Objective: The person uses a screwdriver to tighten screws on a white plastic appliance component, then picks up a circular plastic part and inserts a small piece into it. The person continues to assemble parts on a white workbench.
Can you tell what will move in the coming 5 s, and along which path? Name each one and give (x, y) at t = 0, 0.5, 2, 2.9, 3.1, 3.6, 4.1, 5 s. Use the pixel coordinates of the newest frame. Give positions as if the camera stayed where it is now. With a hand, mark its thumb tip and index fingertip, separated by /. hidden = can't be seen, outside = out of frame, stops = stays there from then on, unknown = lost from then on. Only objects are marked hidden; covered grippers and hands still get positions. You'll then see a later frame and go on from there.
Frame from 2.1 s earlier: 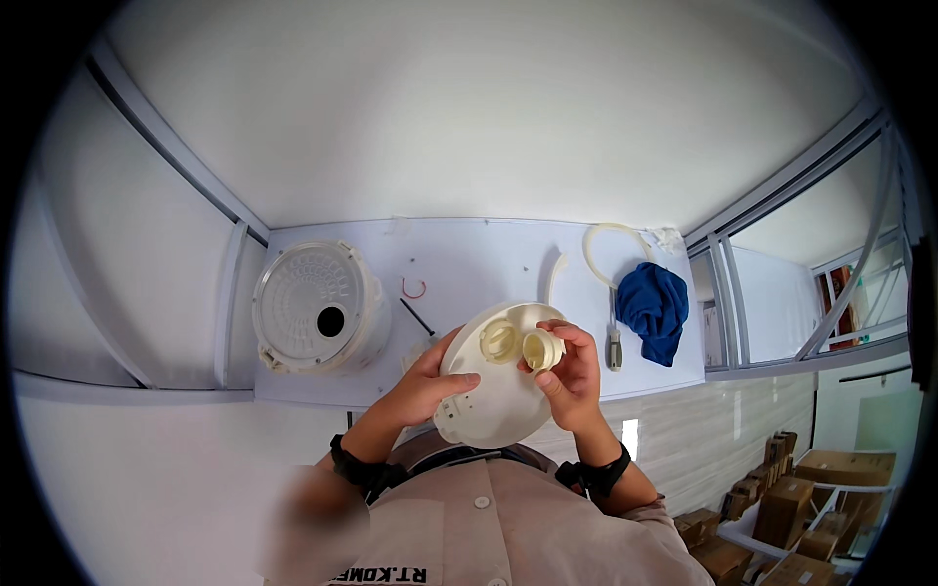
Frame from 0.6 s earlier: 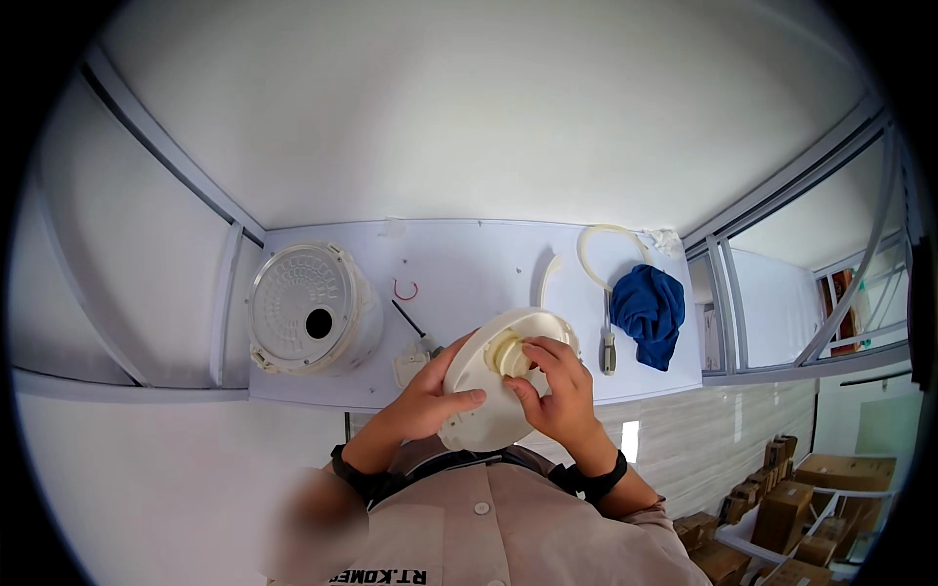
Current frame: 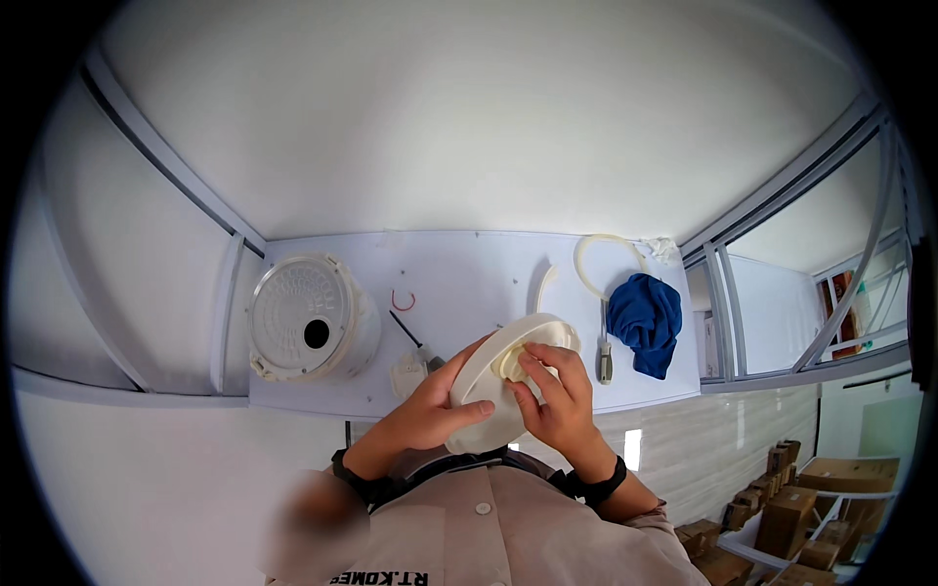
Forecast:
round white plastic lid: (509, 381) (531, 385) (520, 366) (532, 393) (532, 398) (532, 417) (533, 377) (337, 372)
small cream circular valve insert: (517, 363) (531, 363) (487, 326) (483, 355) (484, 359) (501, 384) hidden hidden
left hand: (493, 407)/(496, 338) (500, 404)/(501, 337) (445, 356)/(469, 333) (492, 370)/(471, 328) (496, 371)/(477, 332) (502, 386)/(493, 366) (423, 341)/(464, 346) (338, 388)/(301, 331)
right hand: (515, 382)/(523, 356) (519, 379)/(530, 353) (570, 348)/(586, 320) (558, 379)/(560, 342) (567, 384)/(564, 341) (538, 412)/(590, 330) (575, 356)/(571, 338) (470, 323)/(480, 289)

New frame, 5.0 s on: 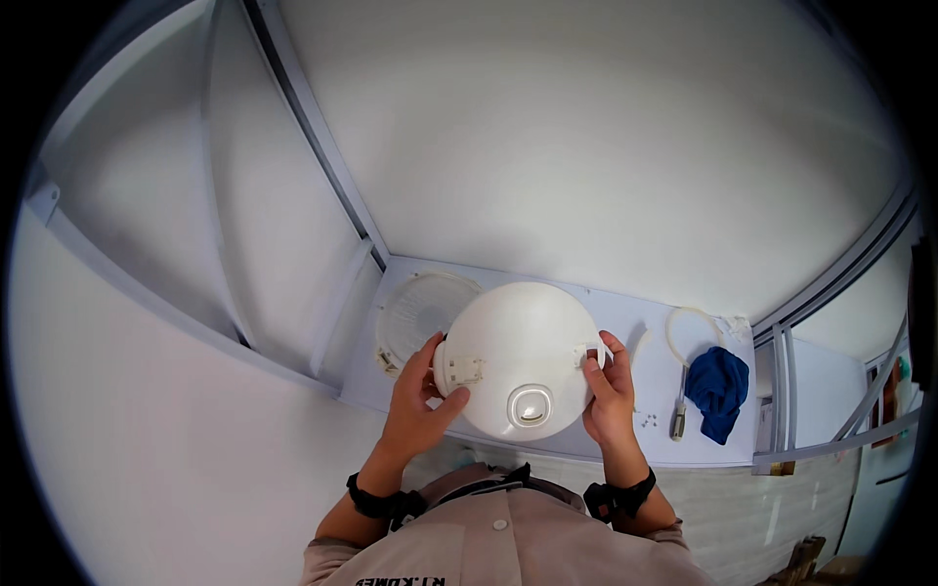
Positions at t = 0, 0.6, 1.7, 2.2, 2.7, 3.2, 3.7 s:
round white plastic lid: (522, 360) (521, 351) (629, 400) (631, 390) (656, 371) stops
small cream circular valve insert: hidden hidden (603, 381) (605, 372) (626, 356) stops
curved white plastic handle: (638, 356) (638, 356) (634, 356) (645, 355) (644, 382) (644, 380) (623, 388)
left hand: (467, 392)/(439, 336) (461, 396)/(459, 341) (533, 428)/(543, 432) (544, 419)/(553, 420) (545, 410)/(557, 405) (543, 407)/(551, 402) (612, 405)/(615, 392)
right hand: (588, 360)/(598, 333) (572, 378)/(595, 339) (614, 399)/(631, 382) (640, 393)/(647, 381) (661, 422)/(650, 405) (662, 428)/(650, 410) (649, 438)/(628, 420)

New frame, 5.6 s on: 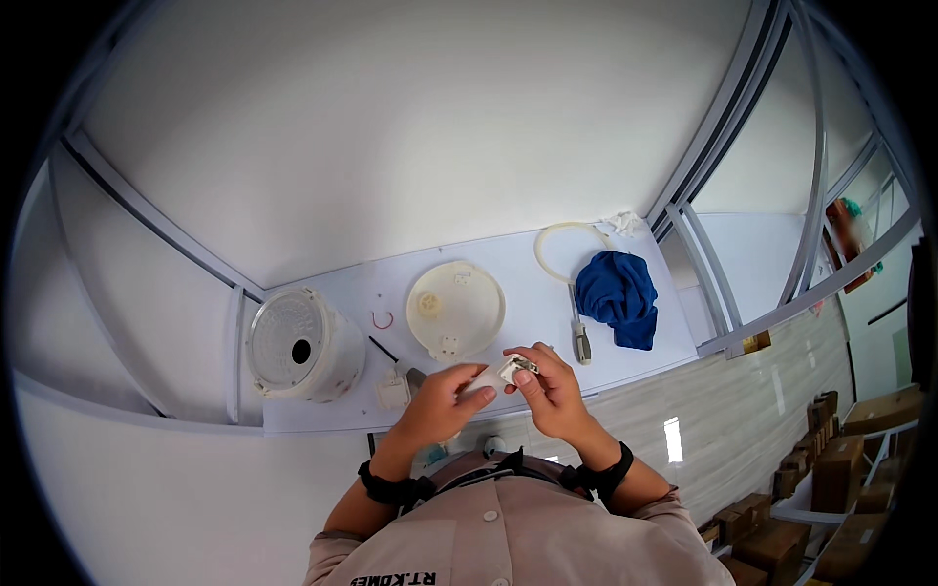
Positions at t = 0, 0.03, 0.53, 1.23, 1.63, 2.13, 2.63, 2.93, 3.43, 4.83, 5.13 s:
round white plastic lid: (456, 309) (456, 309) (456, 309) (456, 309) (456, 309) (456, 309) (451, 313) (439, 316) (397, 378) (392, 470) (434, 456)
small cream circular valve insert: (429, 305) (429, 305) (429, 305) (429, 305) (429, 305) (429, 305) (426, 302) (416, 298) (399, 341) (358, 452) (410, 457)
curved white plastic handle: (482, 385) (481, 386) (481, 381) (479, 376) (493, 371) (542, 365) (578, 324) (559, 327) (505, 397) (498, 424) (495, 415)
left hand: (491, 386)/(489, 373) (492, 390)/(492, 378) (488, 386)/(489, 388) (477, 392)/(475, 367) (459, 363)/(454, 344) (429, 341)/(410, 336) (414, 335)/(409, 331) (413, 326)/(414, 324) (411, 347)/(421, 341) (434, 425)/(433, 380) (465, 457)/(452, 393)
right hand: (514, 376)/(506, 354) (514, 376)/(506, 353) (516, 370)/(526, 344) (508, 394)/(510, 352) (520, 385)/(525, 354) (578, 385)/(583, 358) (611, 366)/(598, 343) (595, 363)/(577, 342) (553, 404)/(559, 371) (547, 390)/(535, 364) (532, 388)/(518, 358)

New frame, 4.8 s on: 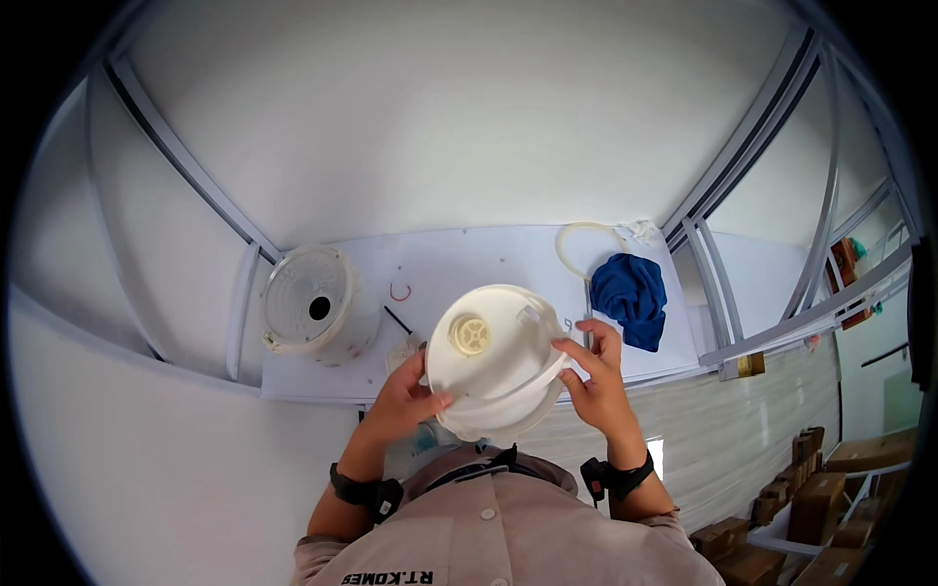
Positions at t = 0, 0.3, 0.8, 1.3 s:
round white plastic lid: (497, 362) (508, 371) (505, 359) (510, 347)
small cream circular valve insert: (471, 334) (490, 366) (493, 365) (492, 357)
curved white plastic handle: (513, 400) (511, 391) (532, 357) (540, 343)
left hand: (450, 394)/(452, 351) (475, 431)/(469, 365) (474, 427)/(464, 365) (469, 418)/(466, 361)
right hand: (563, 371)/(557, 343) (548, 368)/(541, 335) (528, 362)/(538, 320) (534, 346)/(555, 312)

